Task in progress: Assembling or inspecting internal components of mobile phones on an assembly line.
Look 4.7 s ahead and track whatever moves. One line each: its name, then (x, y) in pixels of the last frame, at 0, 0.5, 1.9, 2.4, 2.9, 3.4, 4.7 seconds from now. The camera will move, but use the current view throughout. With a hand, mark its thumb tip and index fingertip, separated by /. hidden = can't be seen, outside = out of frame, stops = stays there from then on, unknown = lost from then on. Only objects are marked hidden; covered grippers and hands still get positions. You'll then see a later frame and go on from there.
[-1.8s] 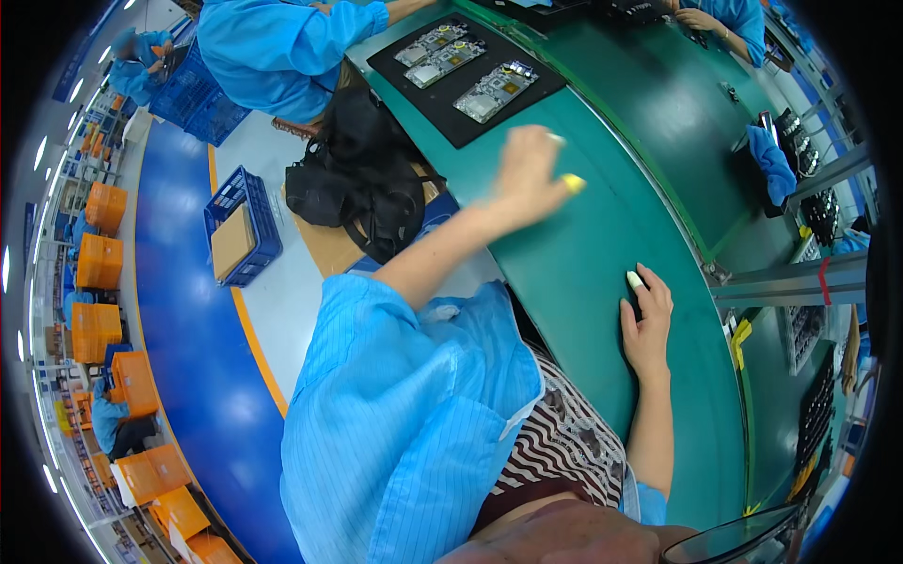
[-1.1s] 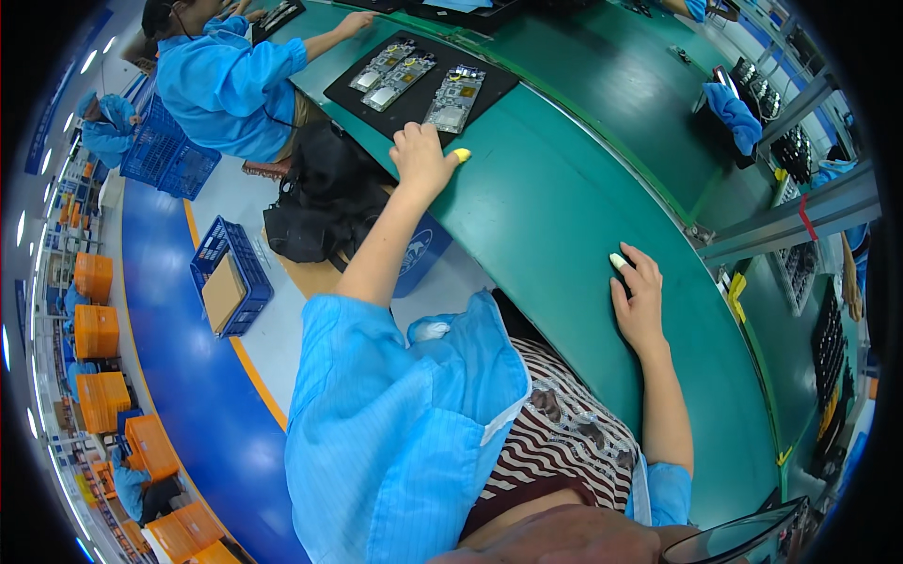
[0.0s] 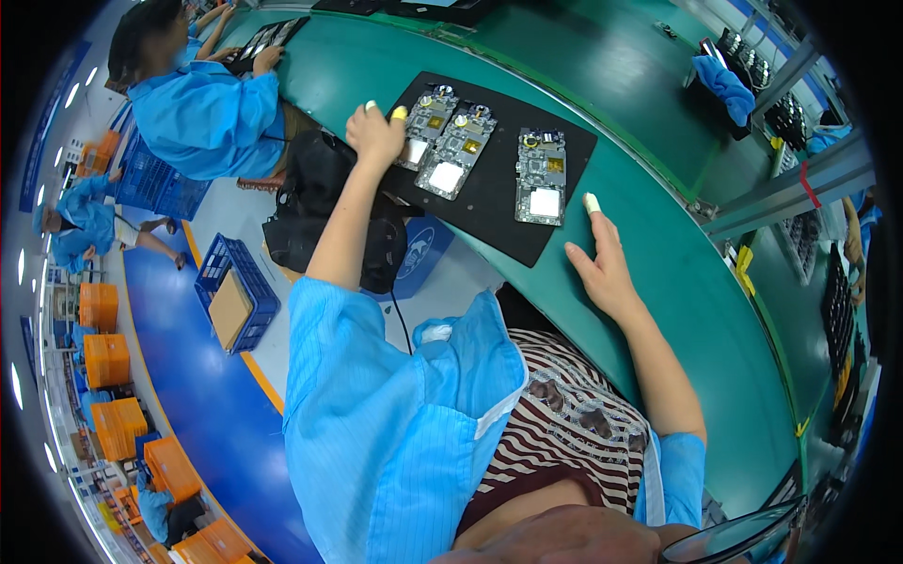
black foam tray: (491, 166) (583, 234) (667, 314) stops
phone circuit board: (426, 127) (544, 189) (668, 271) (666, 317) (668, 322) (666, 317) (657, 317)
phone circuit board: (457, 149) (576, 225) (709, 315) stops
phone circuit board: (540, 176) (649, 256) (732, 344) stops
left hand: (400, 113)/(374, 109) (504, 195)/(480, 159) (639, 291)/(646, 265) (621, 307)/(637, 302) (617, 308)/(631, 305) (622, 307)/(631, 302) (621, 301)/(626, 301)
right hand: (572, 247)/(592, 203) (645, 309)/(675, 279) (665, 321)/(668, 278) (689, 296)/(671, 282) (688, 304)/(672, 288) (681, 303)/(671, 285) (676, 308)/(668, 294)

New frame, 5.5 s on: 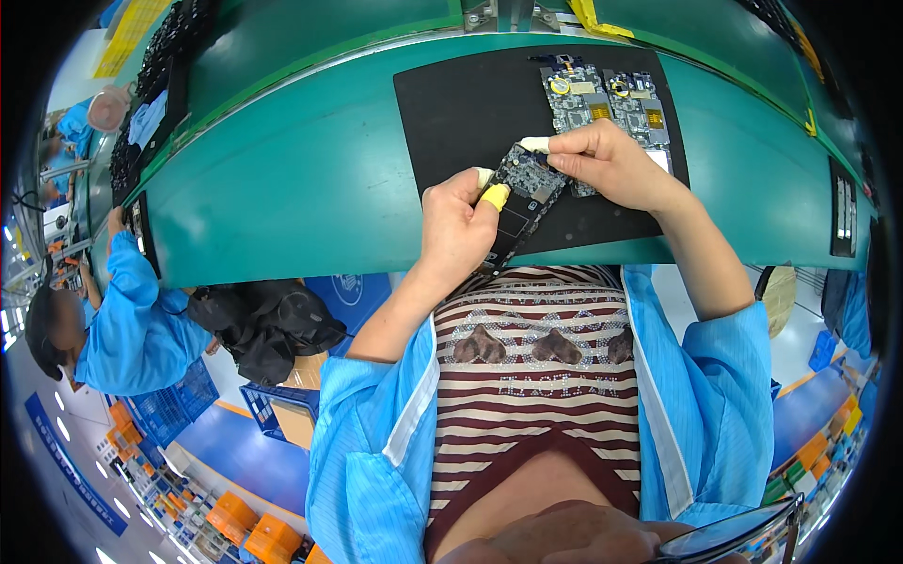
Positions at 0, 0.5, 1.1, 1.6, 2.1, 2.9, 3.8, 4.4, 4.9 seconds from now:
black foam tray: (540, 152) (541, 154) (467, 176) stops
phone circuit board: (514, 209) (452, 163) (363, 191) stops
phone circuit board: (577, 117) (577, 117) (488, 155) (448, 145) (485, 196) (515, 216) (521, 206) stops
left hand: (498, 194)/(500, 197) (421, 141)/(414, 126) (502, 157)/(450, 102) (471, 164)/(434, 130) (463, 181)/(462, 179) (494, 208)/(507, 186) (501, 194)/(501, 194) (496, 189)/(494, 190) (499, 185)/(492, 194)
right hand: (551, 162)/(537, 162) (668, 120)/(683, 96) (591, 175)/(612, 126) (592, 178)/(613, 128) (583, 156)/(571, 117) (553, 154)/(528, 155) (567, 156)/(535, 135) (559, 172)/(536, 154) (559, 168)/(542, 159)

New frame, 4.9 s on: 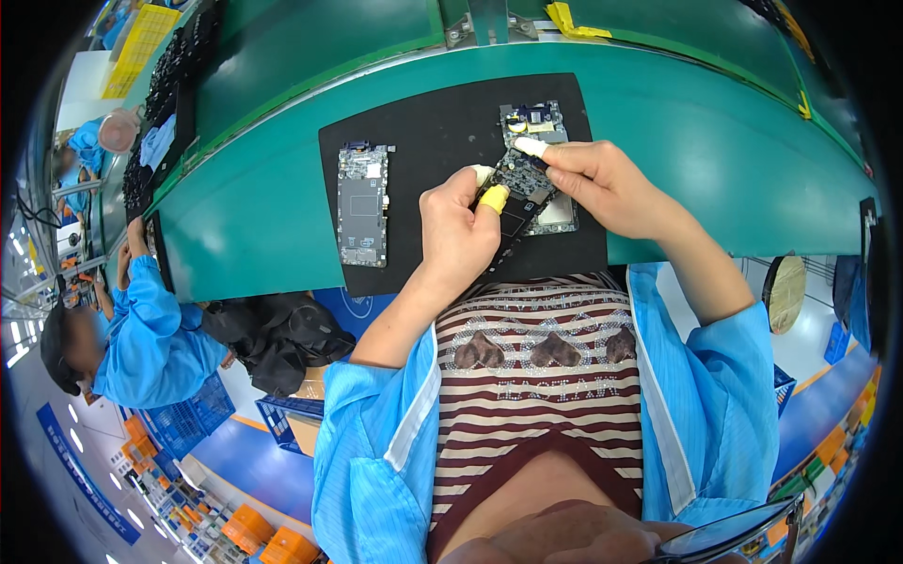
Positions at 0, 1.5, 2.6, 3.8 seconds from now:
phone circuit board: (508, 209) (443, 190) stops
phone circuit board: (538, 164) (538, 164) (529, 214) (532, 206)
left hand: (492, 192)/(486, 201) (431, 167)/(411, 147) (511, 207)/(522, 184) (513, 199)/(517, 191)
right hand: (549, 171)/(532, 164) (602, 145)/(593, 127) (564, 135)/(533, 133) (567, 155)/(541, 144)

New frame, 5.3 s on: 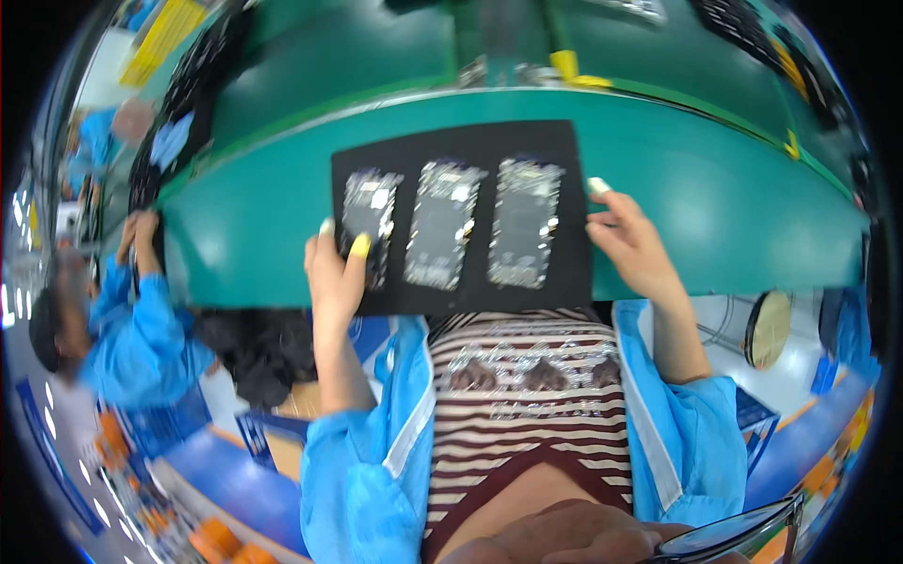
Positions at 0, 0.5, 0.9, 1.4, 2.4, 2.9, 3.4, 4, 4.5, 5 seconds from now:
black foam tray: (461, 219) (567, 200) (677, 202) (763, 209) (806, 212) (822, 235) stops
phone circuit board: (368, 228) (476, 201) (624, 202) (744, 197) (803, 217) (818, 239) stops
phone circuit board: (443, 224) (563, 201) (687, 215) (775, 220) (816, 220) (827, 242) stops
phone circuit board: (523, 223) (641, 199) (735, 216) (797, 232) (828, 225) (836, 248) stops
left hand: (357, 244)/(329, 220) (426, 220)/(421, 184) (536, 193)/(544, 166) (527, 186)/(543, 171) (518, 197)/(540, 182) (527, 196)/(548, 181) (540, 189)/(558, 176) (542, 178)/(547, 177) (542, 175)/(545, 172) (540, 186)/(546, 178)
right hand: (591, 229)/(594, 189) (583, 219)/(615, 178) (568, 228)/(567, 201) (710, 203)/(713, 182) (780, 204)/(789, 198) (779, 200)/(792, 204) (713, 164)/(729, 152) (518, 98)/(511, 72) (526, 89)/(528, 67) (530, 87)/(533, 69)

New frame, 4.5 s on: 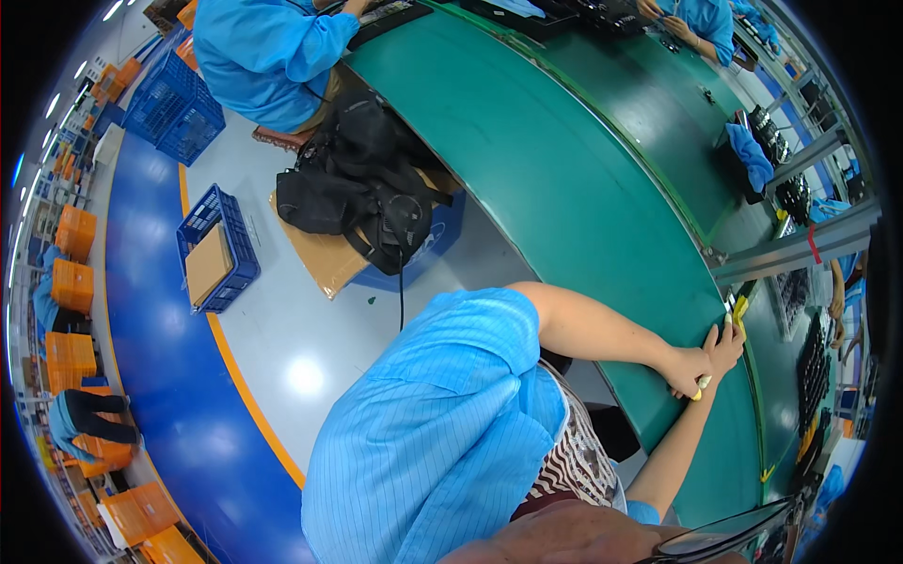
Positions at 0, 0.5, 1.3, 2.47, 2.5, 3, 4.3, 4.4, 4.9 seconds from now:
left hand: (690, 392)/(690, 391) (684, 397)/(688, 395) (679, 393)/(684, 393) (671, 382)/(681, 388) (671, 381)/(681, 389) (668, 387)/(678, 393) (658, 356)/(675, 334) (656, 337)/(671, 314) (651, 318)/(663, 293)
right hand: (714, 328)/(727, 318) (717, 330)/(728, 323) (723, 336)/(726, 326) (724, 331)/(723, 324) (725, 331)/(724, 324) (723, 330)/(724, 320) (734, 341)/(737, 336) (735, 342)/(738, 336) unknown

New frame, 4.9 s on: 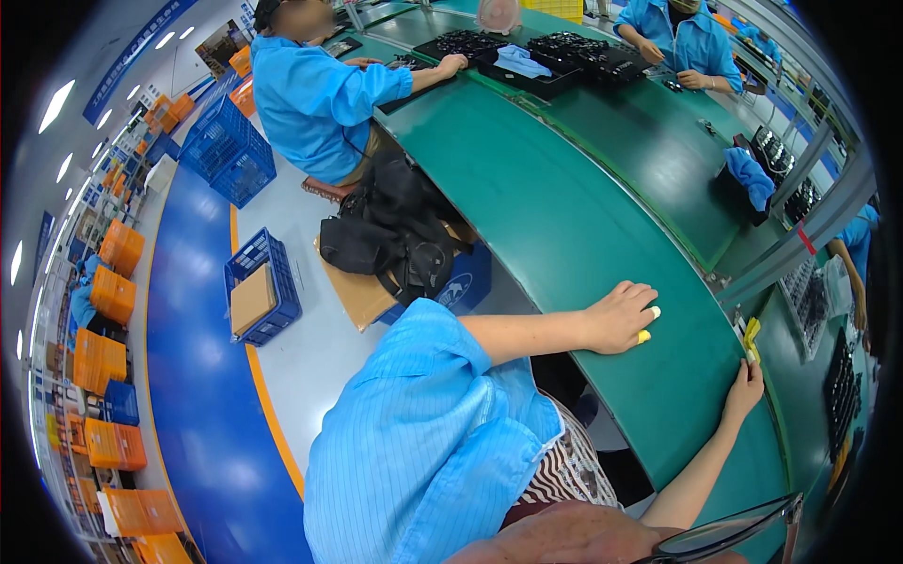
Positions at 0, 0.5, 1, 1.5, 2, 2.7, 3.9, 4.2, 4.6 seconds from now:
black foam tray: (412, 73) (412, 73) (515, 155) (591, 262) (589, 307) stops
phone circuit board: hidden hidden (467, 124) (545, 212) (567, 255) stops
phone circuit board: hidden hidden (490, 136) (575, 240) (595, 286) stops
phone circuit board: hidden (438, 94) (530, 152) (642, 272) (672, 320) (666, 371) (682, 374) stops
left hand: (644, 338)/(655, 313) (632, 303)/(629, 272) (553, 207)/(535, 186) (628, 371)/(625, 328) (643, 343)/(644, 311) (648, 355)/(662, 349) (652, 361)/(656, 358) (653, 357)/(654, 355) (648, 353)/(642, 352)

